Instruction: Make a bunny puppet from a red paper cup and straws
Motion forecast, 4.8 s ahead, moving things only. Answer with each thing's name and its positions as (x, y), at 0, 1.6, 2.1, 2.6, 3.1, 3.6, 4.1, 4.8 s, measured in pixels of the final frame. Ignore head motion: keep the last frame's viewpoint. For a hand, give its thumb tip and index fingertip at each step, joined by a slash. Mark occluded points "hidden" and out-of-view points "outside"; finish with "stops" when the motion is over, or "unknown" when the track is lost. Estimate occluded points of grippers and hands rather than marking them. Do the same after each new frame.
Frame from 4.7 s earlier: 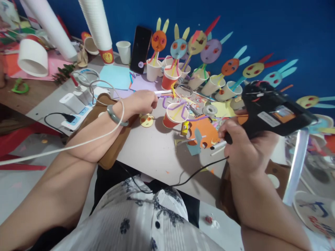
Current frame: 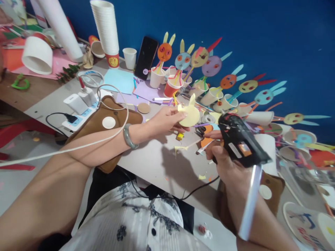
black hot glue gun: hidden (236, 133) (239, 128) (224, 127) (258, 131) (235, 132) (232, 132) (230, 133)
red paper cup with purple straws: (180, 124) (180, 124) (177, 120) (184, 128) (186, 132) (192, 150) (191, 154) (191, 148)
yellow paper bunny head: (189, 115) (163, 112) (160, 113) (157, 114) stops
left hand: (193, 115)/(190, 120) (164, 125)/(168, 105) (177, 127)/(184, 110) (184, 134)/(193, 113) (191, 138)/(195, 121) (188, 160)/(199, 147) (205, 151)/(198, 152) (207, 140)/(197, 144)

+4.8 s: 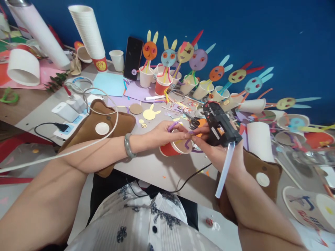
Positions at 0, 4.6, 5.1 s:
black hot glue gun: (219, 125) (206, 129) (202, 124)
red paper cup with purple straws: (174, 145) (171, 134) (171, 133)
left hand: (197, 135)/(189, 139) (181, 119)/(178, 118) (181, 118)/(177, 118)
right hand: (188, 136)/(204, 127) (193, 135)/(199, 150) unknown

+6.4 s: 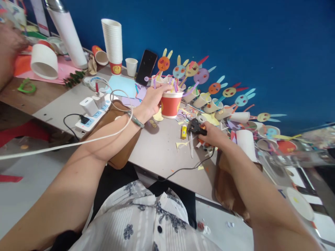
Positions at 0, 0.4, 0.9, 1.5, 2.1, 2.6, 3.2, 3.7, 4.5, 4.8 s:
black hot glue gun: (195, 128) (202, 132) stops
red paper cup with purple straws: (171, 102) (171, 103) (172, 104) (171, 105) (177, 121) (175, 135) (178, 131) (181, 135) stops
yellow paper bunny head: (158, 116) (158, 116) (167, 121) (180, 127) (208, 126) (199, 115) (206, 100) (206, 105) (205, 112) (204, 113)
left hand: (175, 87)/(166, 90) (174, 85)/(165, 89) (175, 85)/(166, 88) (176, 87)/(167, 90) (187, 107)/(180, 107) (195, 136)/(197, 125) (192, 123)/(189, 124) (197, 125)/(192, 123) stops
right hand: (200, 136)/(200, 127) (165, 129)/(162, 127) unknown

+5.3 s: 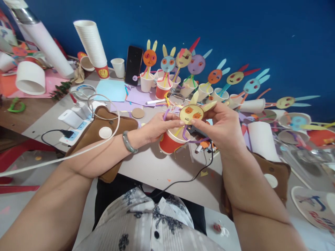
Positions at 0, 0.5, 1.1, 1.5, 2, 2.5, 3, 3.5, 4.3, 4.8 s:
right hand: (186, 119)/(198, 114) (183, 122)/(197, 113) (181, 124)/(192, 112) (182, 123)/(192, 114) (182, 122)/(191, 109) (182, 122)/(194, 107) (182, 124)/(191, 108) (182, 124)/(191, 108) (183, 122)/(193, 104) (183, 122)/(194, 103)

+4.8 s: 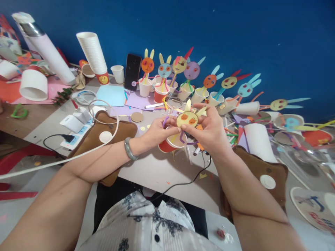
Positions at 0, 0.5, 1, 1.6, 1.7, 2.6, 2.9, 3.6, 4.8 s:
red paper cup with purple straws: (171, 142) (171, 142) (171, 142) (171, 142) (171, 142) (169, 128) (168, 125) (167, 125) (169, 120)
yellow paper bunny head: (187, 121) (185, 117) (186, 119) (187, 122) (187, 122) (171, 98) (169, 95) (171, 102) (173, 100)
left hand: (186, 129)/(176, 129) (186, 125)/(176, 127) (187, 125)/(175, 127) (186, 131)/(177, 129) (186, 132)/(176, 128) (174, 111)/(169, 109) (171, 108)/(166, 106) (173, 113)/(167, 110) (147, 126)/(148, 124)
right hand: (180, 125)/(190, 107) (180, 125)/(190, 105) (179, 126)/(188, 104) (180, 125)/(191, 105) (180, 125)/(192, 105) (184, 117)/(194, 101) (181, 116)/(183, 115) (180, 116)/(180, 117) (180, 113)/(183, 114)

